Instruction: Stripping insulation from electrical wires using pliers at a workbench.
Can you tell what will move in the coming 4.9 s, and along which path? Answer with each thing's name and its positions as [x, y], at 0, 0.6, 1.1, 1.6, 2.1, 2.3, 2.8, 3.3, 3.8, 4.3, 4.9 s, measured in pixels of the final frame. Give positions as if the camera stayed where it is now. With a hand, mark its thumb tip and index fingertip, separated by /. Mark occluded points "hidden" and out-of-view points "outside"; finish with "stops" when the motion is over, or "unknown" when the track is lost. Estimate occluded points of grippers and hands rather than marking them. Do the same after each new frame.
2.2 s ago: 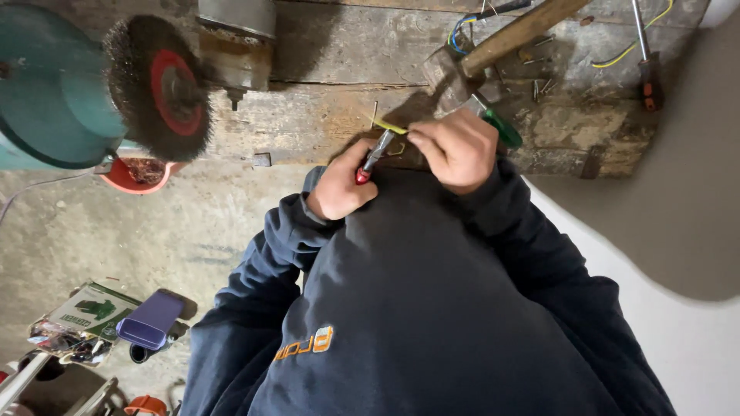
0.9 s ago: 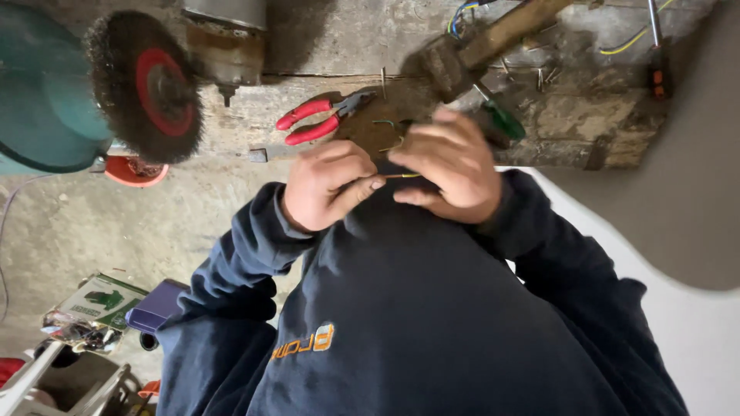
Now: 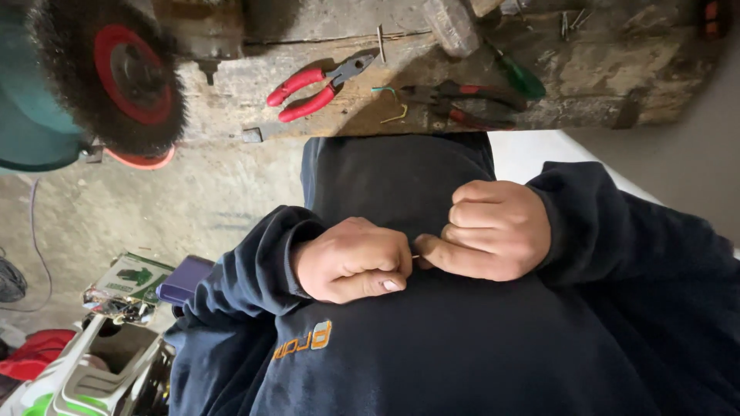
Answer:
yellow-green insulated copper wire: [415, 255] [430, 225] [430, 233] [429, 241] [428, 249] [422, 234] [413, 218] [406, 188] [419, 194] [365, 167] [411, 174]
left hand: [396, 289]/[381, 280] [402, 273]/[406, 270] [397, 289]/[397, 284] [402, 289]/[388, 280] [397, 282]/[384, 273] [369, 268]/[358, 260] [324, 241]/[326, 247] [322, 188]/[307, 182] [398, 207]/[396, 199] [360, 181]/[354, 180] [392, 190]/[389, 187]
right hand: [426, 260]/[421, 241] [430, 242]/[422, 216] [432, 283]/[429, 260] [433, 271]/[439, 256] [444, 258]/[443, 247] [443, 246]/[442, 231] [439, 211]/[441, 206] [433, 189]/[437, 182] [430, 198]/[440, 189] [558, 149]/[552, 148] [424, 164]/[423, 158]

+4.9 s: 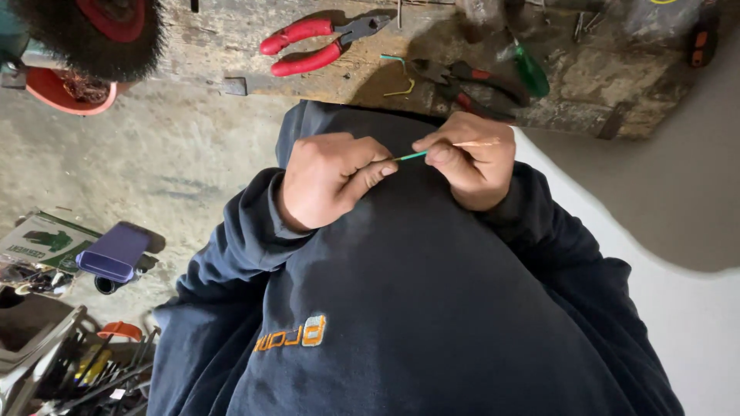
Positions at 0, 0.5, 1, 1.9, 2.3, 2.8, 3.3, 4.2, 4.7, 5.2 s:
black and red cutting pliers: [467, 86] [467, 86] [467, 86] [467, 86] [467, 86] [467, 86] [462, 106] [434, 127] [431, 131] [428, 133]
yellow-green insulated copper wire: [412, 156] [482, 129] [432, 155] [432, 146] [453, 156] [426, 137] [401, 109] [398, 114] [396, 117] [389, 132]
left hand: [391, 171]/[386, 168] [285, 155]/[282, 155] [420, 176]/[399, 168] [417, 168]/[404, 153] [392, 230]/[416, 208] [387, 144]/[382, 113] [385, 135]/[394, 140] [374, 131]/[395, 142] [376, 132]/[389, 149] [384, 128]/[390, 127]
right hand: [426, 148]/[424, 141] [527, 124]/[515, 126] [469, 159]/[449, 142] [444, 150]/[439, 137] [452, 159]/[439, 155] [420, 145]/[423, 132] [454, 115]/[475, 68] [433, 142]/[418, 97] [429, 142]/[412, 102] [424, 138]/[413, 103]

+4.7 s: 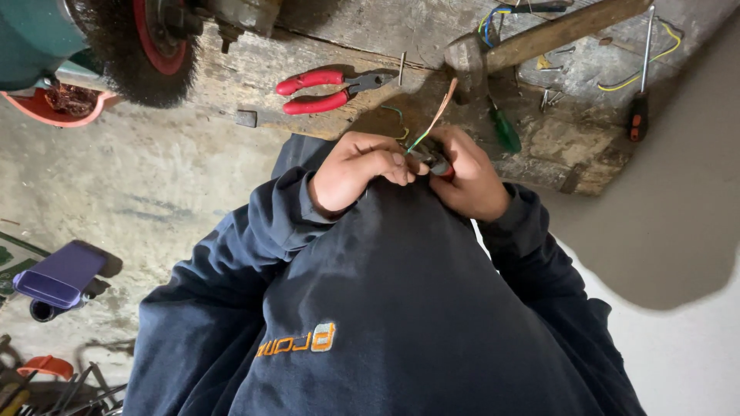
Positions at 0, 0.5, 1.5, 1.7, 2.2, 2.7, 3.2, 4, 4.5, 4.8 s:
black and red cutting pliers: [439, 164] [436, 165] [467, 162] [467, 169] [438, 179] [477, 169] [471, 195] [452, 184] [438, 191] [439, 191]
yellow-green insulated copper wire: [413, 148] [407, 160] hidden hidden hidden [424, 167] [427, 197] [442, 178] [436, 200] [437, 195]
short green-tipped copper wire piece: hidden [445, 121] [435, 88] stops
left hand: [393, 159]/[403, 176] [404, 156]/[407, 156] [415, 130]/[414, 73] [413, 165]/[444, 89] [410, 185]/[440, 105] [401, 177]/[396, 182] [396, 228]/[375, 217] [413, 212]/[387, 207] [436, 247]/[413, 235] [435, 248]/[410, 233]
right hand: [433, 174]/[425, 138] [429, 170]/[425, 139] [453, 176]/[464, 152] [434, 174]/[444, 160] [415, 173]/[421, 155] [444, 167]/[452, 157] [440, 196]/[446, 187] [436, 191]/[442, 160] [423, 198]/[423, 156] [425, 194]/[430, 161]

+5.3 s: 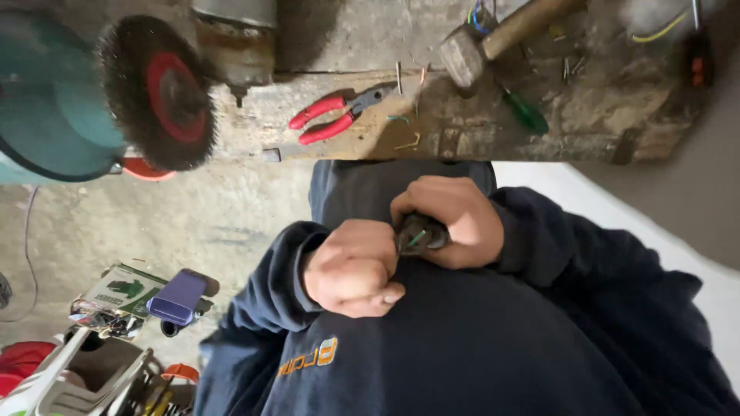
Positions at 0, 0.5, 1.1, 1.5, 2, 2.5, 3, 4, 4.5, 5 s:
black and red cutting pliers: [422, 232] [421, 214] [445, 214] [444, 222] [434, 225] [545, 187] [443, 176] [440, 140] stops
yellow-green insulated copper wire: [407, 245] [401, 222] [408, 214] [405, 251] [423, 245] [325, 261] [332, 224] [381, 207] [385, 203] [393, 203]
left hand: [402, 299]/[361, 290] [400, 247]/[382, 232] [384, 219]/[359, 174] [411, 224]/[434, 223] [414, 279]/[387, 259] [313, 281]/[317, 279] [303, 234]/[317, 247] [380, 213]/[384, 230] [377, 189]/[391, 218] [390, 200]/[401, 210]
right hand: [408, 245]/[397, 219] [405, 230]/[402, 200] [415, 216]/[423, 199] [417, 226]/[420, 205] [416, 241]/[412, 207] [498, 209]/[514, 190] [436, 189]/[427, 153] [393, 226]/[380, 211] [395, 211]/[383, 206] [402, 216]/[391, 213]

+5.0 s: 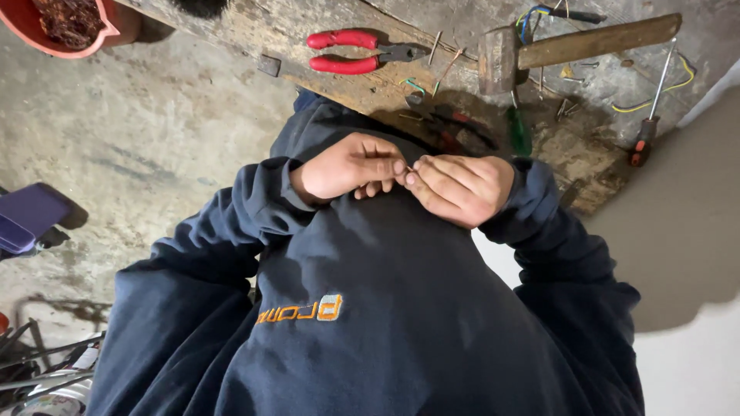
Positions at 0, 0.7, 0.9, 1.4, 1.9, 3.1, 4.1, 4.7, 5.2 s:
black and red cutting pliers: [451, 125] [451, 125] [451, 125] [451, 125] [451, 125] hidden [437, 141] [426, 143] [465, 149]
yellow-green insulated copper wire: [408, 169] [400, 150] [403, 152] [409, 145] [412, 153] [116, 112] hidden hidden hidden
short green-tipped copper wire piece: [447, 69] [447, 69] [447, 69] [447, 69] [447, 69] hidden hidden hidden [452, 116]
left hand: [400, 167]/[404, 181] [391, 158]/[395, 158] [392, 161]/[396, 152] [385, 151]/[402, 138] [387, 155]/[408, 140] [119, 94]/[117, 99] [395, 96]/[394, 83] [393, 88]/[402, 80] [434, 126]/[444, 116]
right hand: [419, 182]/[412, 175] [409, 170]/[406, 163] [407, 165]/[411, 154] [422, 144]/[414, 144] [422, 154]/[423, 159] [471, 152]/[464, 148] [434, 158]/[439, 152] [419, 165]/[435, 131] [450, 166]/[460, 135]

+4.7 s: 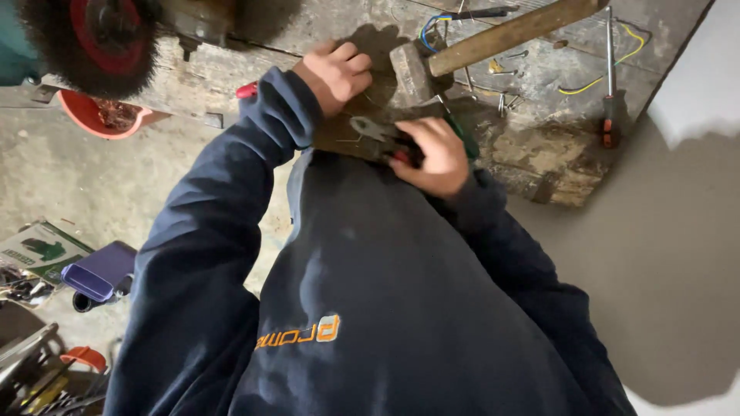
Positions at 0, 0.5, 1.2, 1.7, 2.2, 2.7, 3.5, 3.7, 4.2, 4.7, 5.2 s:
black and red cutting pliers: [391, 143] [427, 143] [420, 141] [421, 160] [420, 183] [420, 176] [418, 218] [419, 217] [464, 168] [421, 126] [425, 119]
short green-tipped copper wire piece: hidden [396, 114] [395, 126] [404, 135] [406, 178] [405, 173] [413, 237] [413, 238] [324, 195] [316, 164] [355, 168]
left hand: [353, 94]/[360, 84] [377, 129]/[385, 117] [373, 144]/[386, 137] [386, 155]/[390, 122] [394, 219]/[397, 203] [395, 211]/[401, 199] [391, 302]/[386, 275] [392, 295]/[387, 273] [280, 221]/[293, 237] [273, 180]/[308, 199] [325, 170]/[353, 191]
right hand: [396, 166]/[402, 128] [423, 161]/[424, 129] [420, 158]/[415, 119] [415, 182]/[402, 152] [414, 203]/[394, 162] [411, 183]/[408, 144] [394, 240]/[397, 203] [393, 238]/[398, 199] [441, 177]/[446, 160] [421, 143]/[432, 108] [354, 186]/[358, 146]

